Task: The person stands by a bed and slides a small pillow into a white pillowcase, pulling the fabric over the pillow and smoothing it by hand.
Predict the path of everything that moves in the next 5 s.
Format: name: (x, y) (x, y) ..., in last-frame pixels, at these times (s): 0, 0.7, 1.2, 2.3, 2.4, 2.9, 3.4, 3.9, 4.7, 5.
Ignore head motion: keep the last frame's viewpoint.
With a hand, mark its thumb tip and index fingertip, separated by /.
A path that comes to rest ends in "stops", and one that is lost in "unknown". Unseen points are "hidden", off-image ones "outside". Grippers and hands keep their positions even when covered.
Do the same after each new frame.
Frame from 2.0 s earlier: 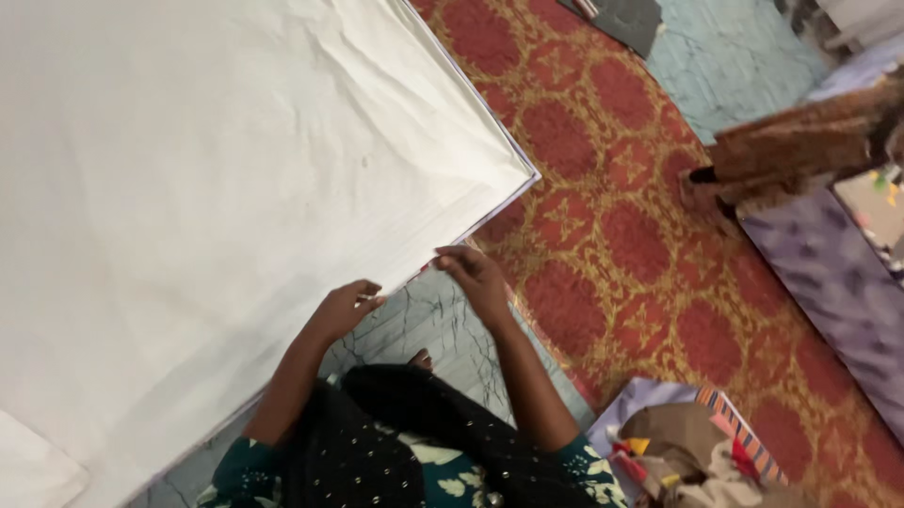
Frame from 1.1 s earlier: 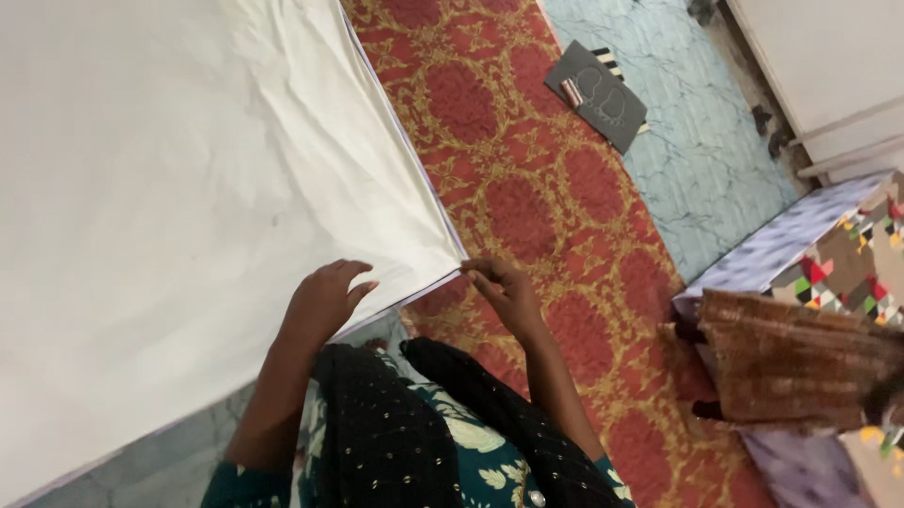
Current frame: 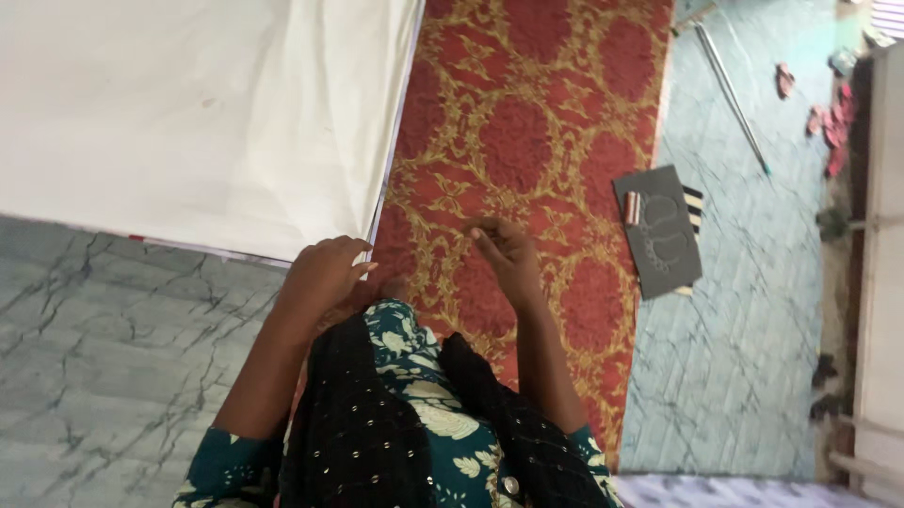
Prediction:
white bed sheet: (155, 85) (155, 85) (155, 85) outside outside outside outside outside outside outside
left hand: (374, 265)/(365, 249) (469, 94)/(458, 87) (485, 37)/(472, 23) (414, 40)/(411, 44) (413, 36)/(410, 40) (422, 30)/(416, 26) outside outside outside outside
right hand: (476, 231)/(470, 224) (556, 16)/(547, 13) outside outside outside outside outside outside outside outside

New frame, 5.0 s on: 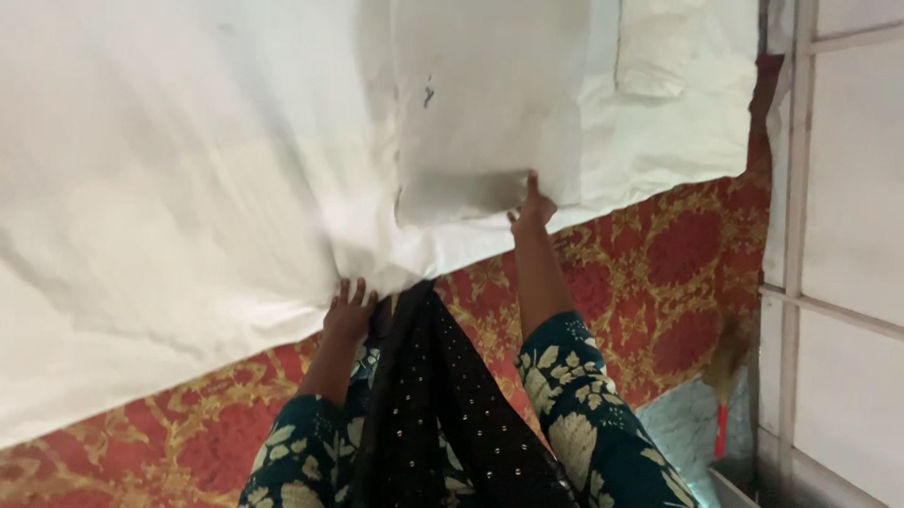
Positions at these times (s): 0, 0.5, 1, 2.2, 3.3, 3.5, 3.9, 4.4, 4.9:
small off-white pillow: (490, 92) (492, 39) (488, 42) (500, 36) (402, 128) stops
white pillowcase: (654, 49) (654, 49) (654, 49) (668, 42) (481, 165) (497, 130) (511, 71) (479, 88) (567, 142)
left hand: (364, 311)/(377, 289) (389, 230)/(384, 224) (450, 170)/(391, 162) (450, 162)/(415, 166) (470, 256)/(465, 228) (507, 223)/(492, 195) (537, 173)/(526, 155) (423, 220)/(376, 208) (586, 228)/(536, 183)
right hand: (532, 171)/(530, 193) (519, 173)/(543, 195) (573, 171)/(591, 178) (700, 56)/(710, 37) (525, 311)/(549, 296) (559, 273)/(581, 231) (615, 137)/(600, 133) (635, 68)/(639, 64) (598, 204)/(579, 186)

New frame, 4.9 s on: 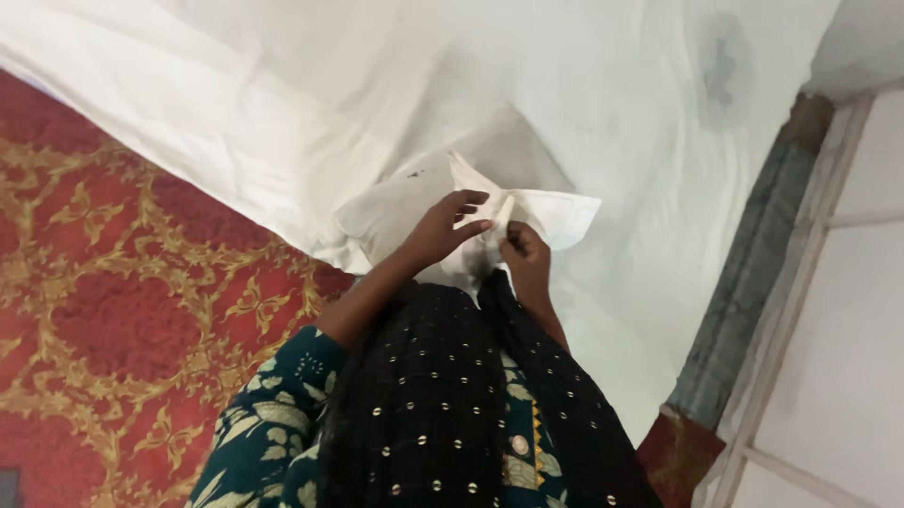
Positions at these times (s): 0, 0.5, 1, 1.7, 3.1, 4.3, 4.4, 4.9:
white pillowcase: (511, 219) (498, 233) (498, 221) (529, 249) (453, 205) (523, 309) (531, 332) (372, 304)
left hand: (487, 224)/(484, 194) (485, 212)/(500, 160) (460, 213)/(458, 191) (375, 165)/(383, 147) (432, 135)/(446, 127) (370, 174)/(373, 168) (366, 229)/(374, 221) (378, 251)/(424, 172)
right hand: (502, 242)/(500, 228) (548, 219)/(536, 200) (544, 198)/(539, 181) (707, 295)/(747, 300) (491, 207)/(492, 202) (778, 458)/(788, 438) (774, 435)/(791, 418) (397, 247)/(364, 236)

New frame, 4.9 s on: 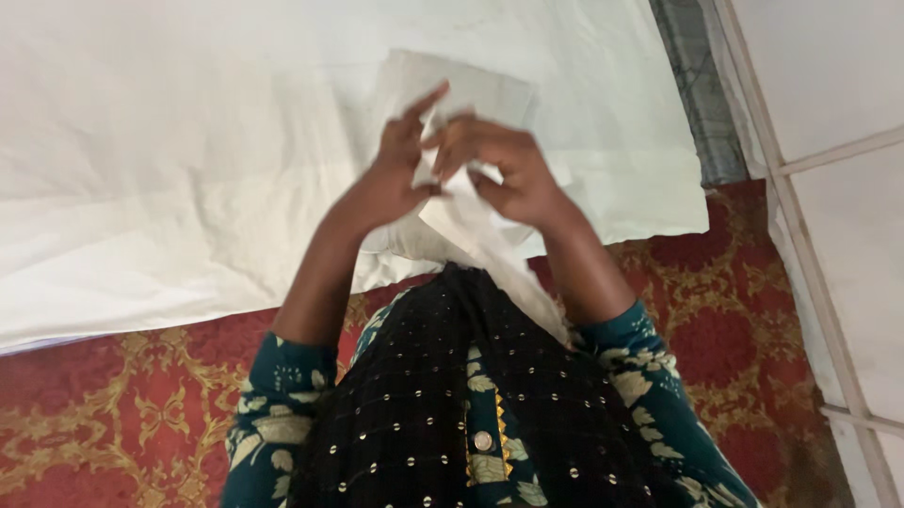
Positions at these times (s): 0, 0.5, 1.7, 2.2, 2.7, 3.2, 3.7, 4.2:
white pillowcase: (480, 233) (463, 221) (473, 194) (457, 155) (474, 127) (478, 118) (489, 85) (480, 108)
left hand: (455, 191)/(449, 97) (427, 199)/(433, 173) (458, 159)/(457, 157) (469, 103)/(453, 97) (452, 111)/(440, 87) (512, 75)/(515, 64) (487, 62)/(464, 23) (462, 64)/(466, 41)
right hand: (475, 166)/(452, 172) (509, 202)/(492, 172) (482, 172)/(486, 157) (491, 175)/(491, 149) (545, 89)/(544, 72) (527, 98)/(531, 75) (523, 72)/(519, 63) (519, 118)/(519, 108)

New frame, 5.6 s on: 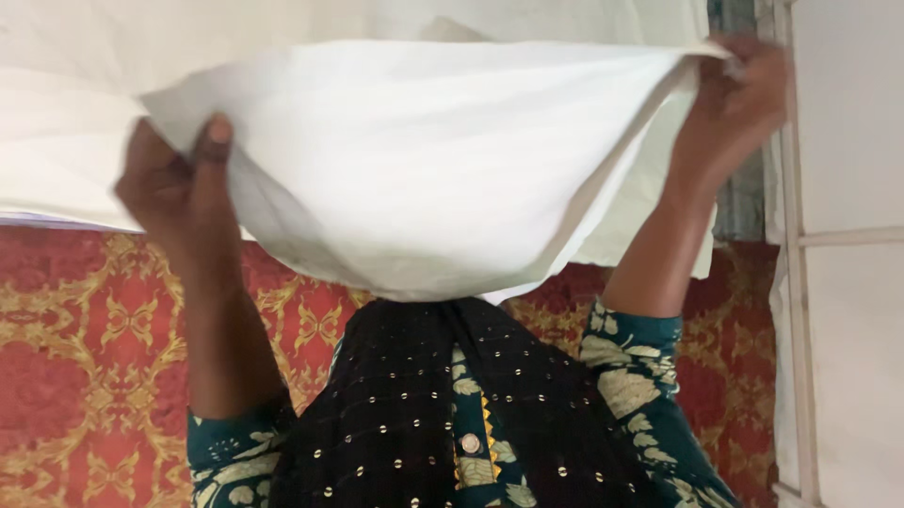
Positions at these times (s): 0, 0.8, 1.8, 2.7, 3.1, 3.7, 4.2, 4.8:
small off-white pillow: (476, 115) (476, 115) (476, 115) (541, 85) (555, 64) (601, 70) (719, 45) (497, 122)
white pillowcase: (431, 162) (461, 10) (445, 71) (443, 81) (448, 81) (439, 86) (439, 98) (437, 67)
right hand: (710, 59)/(720, 47) outside (542, 62)/(558, 74) (524, 89)/(538, 97) (535, 75)/(556, 76) (629, 62)/(663, 55) (730, 39)/(792, 12) (597, 105)/(605, 63)

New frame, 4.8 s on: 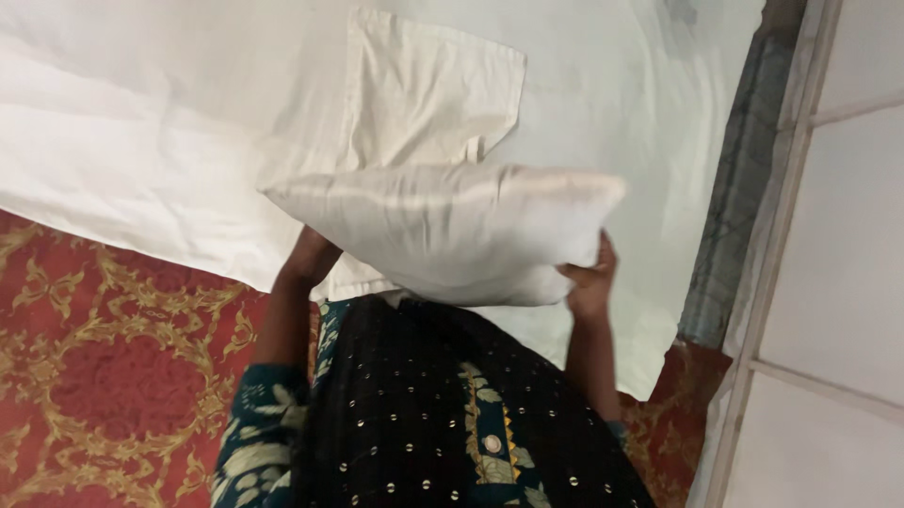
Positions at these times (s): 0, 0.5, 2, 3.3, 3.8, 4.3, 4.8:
small off-white pillow: (459, 233) (444, 279) (389, 290) (382, 249) (355, 246) (365, 257) (350, 250)
white pillowcase: (424, 127) (424, 127) (419, 162) (418, 141) (466, 158) (470, 206) (442, 203)
left hand: (344, 223)/(353, 208) (317, 285)/(316, 262) (357, 308)/(378, 267) (357, 260)/(367, 230) (321, 240)/(333, 209) (345, 241)/(350, 222) (342, 236)/(348, 208)
right hand: (558, 265)/(579, 221) (526, 315)/(548, 275) (476, 304)/(477, 275) (474, 213)/(475, 200) (512, 151)/(530, 129) (498, 227)/(498, 210) (442, 258)/(461, 240)

